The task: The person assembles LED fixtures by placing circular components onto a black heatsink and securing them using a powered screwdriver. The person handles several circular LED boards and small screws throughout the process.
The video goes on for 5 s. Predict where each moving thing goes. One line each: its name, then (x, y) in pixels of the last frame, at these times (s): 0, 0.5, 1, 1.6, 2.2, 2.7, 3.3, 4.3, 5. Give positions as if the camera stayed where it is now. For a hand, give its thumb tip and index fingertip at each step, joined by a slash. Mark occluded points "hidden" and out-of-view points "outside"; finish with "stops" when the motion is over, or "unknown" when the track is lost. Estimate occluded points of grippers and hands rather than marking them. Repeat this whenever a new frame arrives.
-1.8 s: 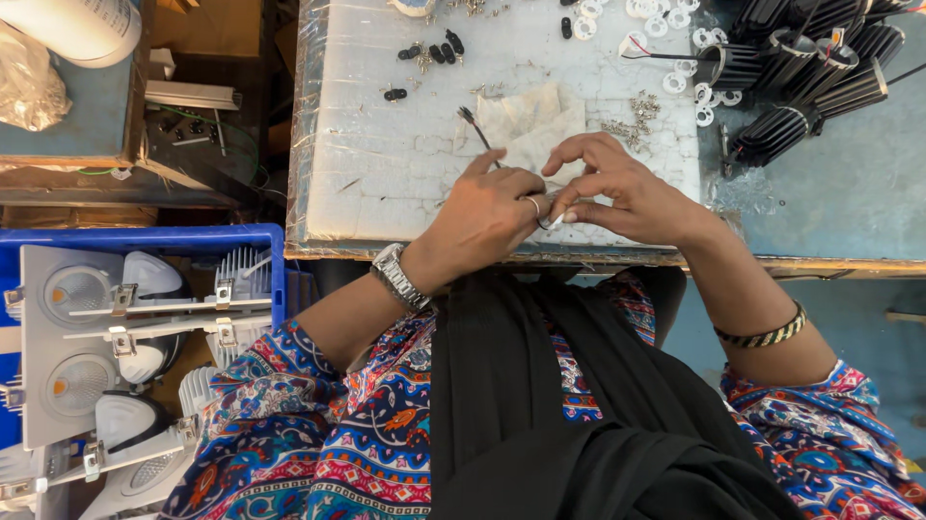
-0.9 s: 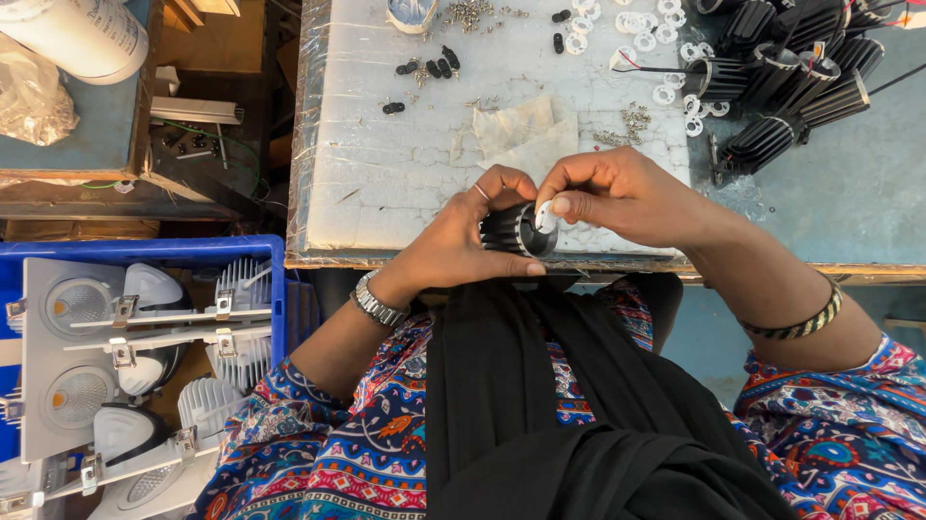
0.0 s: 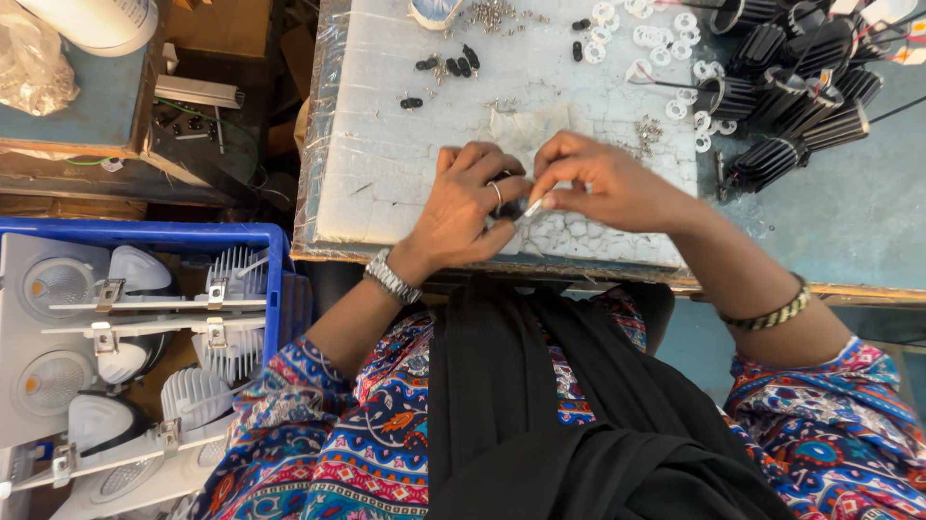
black finned heatsink: (509, 207) (506, 214) (523, 226) (508, 198) stops
round white LED board with cable: (532, 209) (533, 213) (538, 204) (521, 180) (488, 151) (489, 156) (493, 159) stops
small white paste applicator stick: hidden hidden hidden hidden hidden outside (452, 19) stops
left hand: (511, 223)/(526, 195) (511, 228)/(518, 211) (516, 228)/(527, 210) (512, 187)/(513, 188) (473, 154)/(483, 165) (474, 156)/(486, 166) (477, 160)/(492, 164) (482, 159)/(497, 158) (481, 162)/(495, 166)
right hand: (542, 211)/(533, 207) (542, 212)/(532, 212) (541, 202)/(533, 208) (520, 166)/(521, 175) (481, 28)/outside outside (465, 4)/(468, 1) (473, 7)/(474, 6) (475, 12)/(473, 9)

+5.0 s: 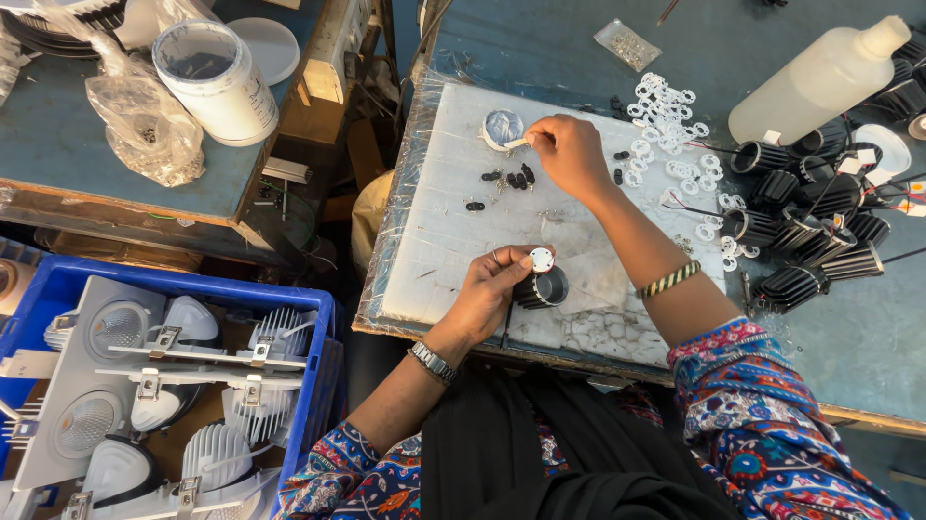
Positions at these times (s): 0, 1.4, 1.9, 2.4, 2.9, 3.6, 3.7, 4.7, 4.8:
black finned heatsink: (543, 289) (543, 289) (543, 289) (543, 289) (543, 289) (543, 289) (543, 289) (526, 298) (524, 298)
round white LED board with cable: (541, 260) (549, 261) (549, 264) (552, 266) (551, 263) (571, 274) (571, 277) (543, 281) (541, 283)
small white paste applicator stick: (515, 143) (567, 267) (565, 276) (566, 211) (514, 139) hidden hidden hidden hidden
left hand: (527, 261)/(539, 266) (536, 265)/(542, 274) (537, 270)/(541, 275) (540, 270)/(547, 276) (538, 266)/(543, 277) (558, 281)/(559, 286) (562, 289)/(557, 290) (532, 300)/(544, 269) (530, 294)/(543, 268)
right hand: (530, 138)/(528, 135) (583, 277)/(586, 270) (582, 285)/(580, 278) (591, 212)/(589, 207) (527, 139)/(517, 122) (568, 292)/(560, 248) (570, 295)/(562, 251) (544, 292)/(539, 265) (542, 292)/(536, 269)

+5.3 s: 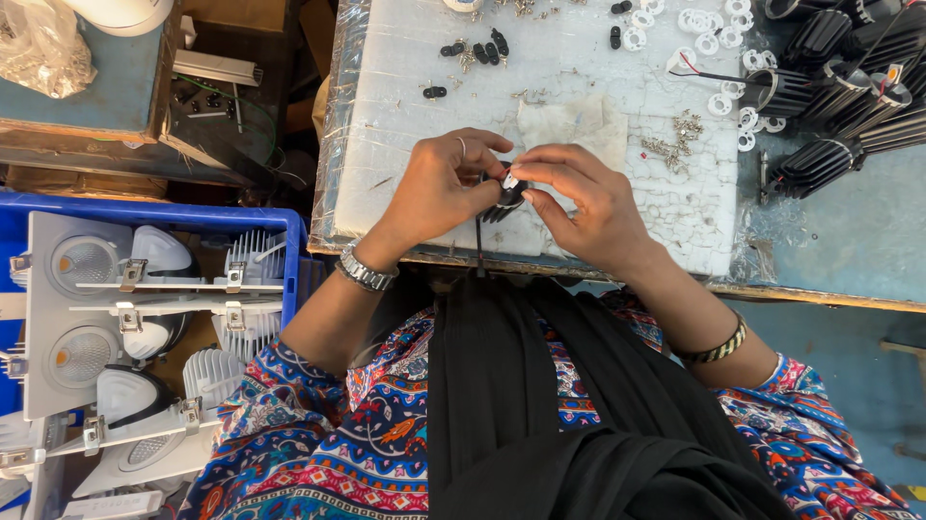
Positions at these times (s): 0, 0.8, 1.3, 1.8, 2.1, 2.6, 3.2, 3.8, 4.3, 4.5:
black finned heatsink: (502, 198) (488, 200) (486, 197) (489, 198) (481, 199) (490, 205) (561, 285) (511, 214) (521, 218) (527, 218)
round white LED board with cable: (511, 181) (491, 192) (487, 191) (482, 191) (480, 190) (492, 202) (573, 279) (514, 211) stops
left hand: (499, 186)/(499, 176) (475, 194)/(466, 189) (467, 191)/(471, 180) (467, 186)/(471, 183) (462, 194)/(466, 177) (465, 238)/(457, 167) (488, 292)/(491, 276) (446, 199)/(455, 177) (510, 260)/(512, 208) (510, 264)/(510, 215)
right hand: (527, 193)/(518, 171) (523, 208)/(503, 197) (508, 211)/(481, 188) (510, 223)/(484, 195) (497, 237)/(480, 193) (481, 232)/(498, 198) (551, 314)/(579, 272) (505, 246)/(517, 218) (505, 243)/(519, 212) (501, 246)/(533, 192)

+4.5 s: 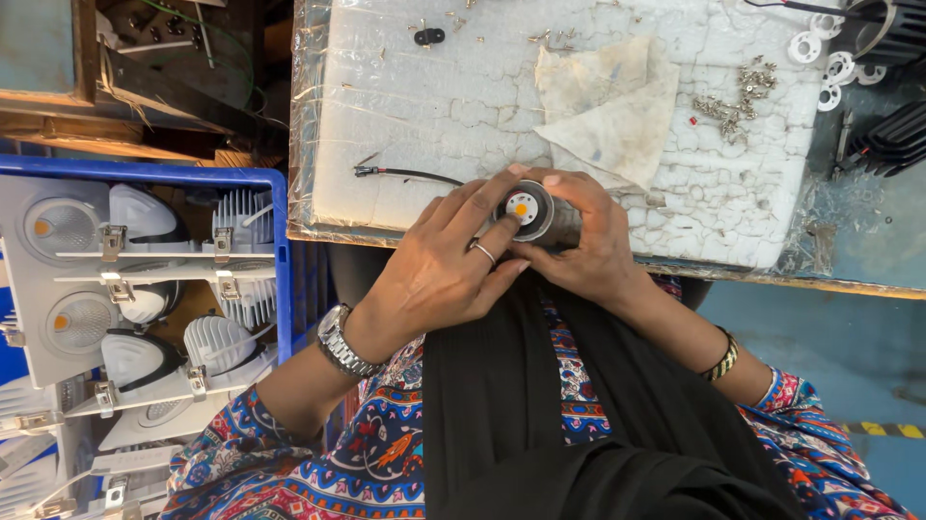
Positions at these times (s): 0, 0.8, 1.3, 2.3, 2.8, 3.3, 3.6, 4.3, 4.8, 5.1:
black finned heatsink: (538, 214) (536, 219) (524, 212) (525, 216) (519, 207) (513, 212) (522, 214) (584, 190) (587, 186) (585, 182)
round white LED board with cable: (522, 208) (517, 211) (518, 210) (520, 208) (514, 204) (507, 210) (519, 211) (581, 187) stops
left hand: (516, 269)/(517, 212) (506, 265)/(497, 218) (527, 277)/(510, 222) (507, 245)/(515, 204) (500, 240)/(505, 206) (515, 244)/(511, 206) (530, 242)/(532, 209) (584, 218)/(585, 188) (616, 241)/(585, 183) (612, 222)/(583, 180)
right hand: (506, 241)/(547, 186) (500, 232)/(542, 186) (527, 242)/(517, 203) (730, 44)/outside unknown

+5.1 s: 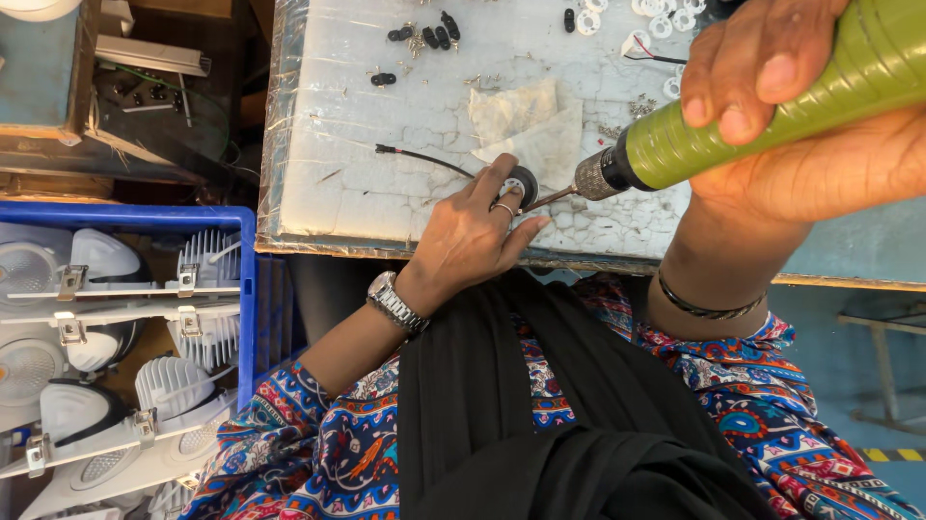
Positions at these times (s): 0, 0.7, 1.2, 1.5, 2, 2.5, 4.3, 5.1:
black finned heatsink: (517, 189) (518, 187) (520, 190) (519, 190) (520, 190) (519, 192) (519, 202) (518, 218)
round white LED board with cable: (512, 189) (514, 186) (514, 187) (513, 189) (514, 190) (515, 194) (509, 200) (510, 215)
green powered screwdriver: (752, 113) (740, 95) (755, 88) (729, 70) (714, 70) (723, 85) (791, 75) (778, 102)
left hand: (542, 221)/(515, 188) (526, 210)/(518, 190) (528, 216)/(518, 192) (528, 217)/(517, 193) (528, 216)/(516, 191) (529, 219)/(515, 193) (525, 226)/(521, 160) (510, 239)/(528, 192)
right hand: outside/(806, 74) outside/(784, 57) outside/(784, 67) outside/(718, 75) outside/(693, 70) outside/(722, 59) outside/(839, 10) (893, 42)/(784, 76)

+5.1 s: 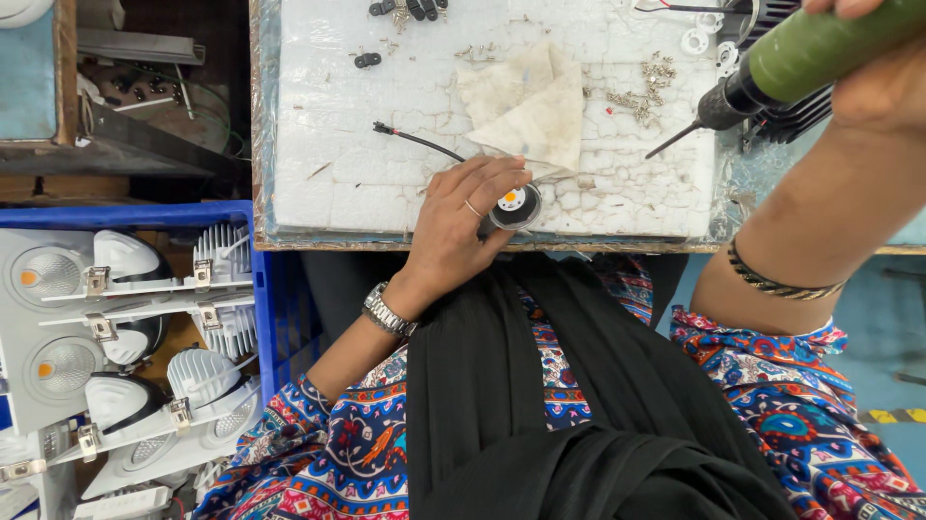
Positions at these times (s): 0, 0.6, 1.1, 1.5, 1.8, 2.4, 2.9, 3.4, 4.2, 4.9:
black finned heatsink: (512, 205) (511, 205) (528, 182) (533, 185) (533, 185) (533, 185) (533, 185) (512, 201) (507, 200) (506, 189)
round white LED board with cable: (511, 198) (504, 196) (508, 180) (509, 175) (510, 171) (510, 171) hidden hidden hidden (514, 187)
green powered screwdriver: (810, 55) (830, 30) outside outside outside (911, 48) outside (817, 107) (787, 104) (771, 119)
left hand: (510, 224)/(524, 176) (512, 222)/(517, 164) (551, 197)/(522, 140) (570, 152)/(561, 103) (600, 88)/(612, 76) (619, 69)/(612, 66) (581, 139)/(571, 126) (560, 209)/(529, 194) (560, 199)/(523, 192) (505, 226)/(502, 196)
right hand: outside/(819, 23) outside outside outside outside outside/(845, 11) outside outside outside/(920, 38) outside/(897, 81)

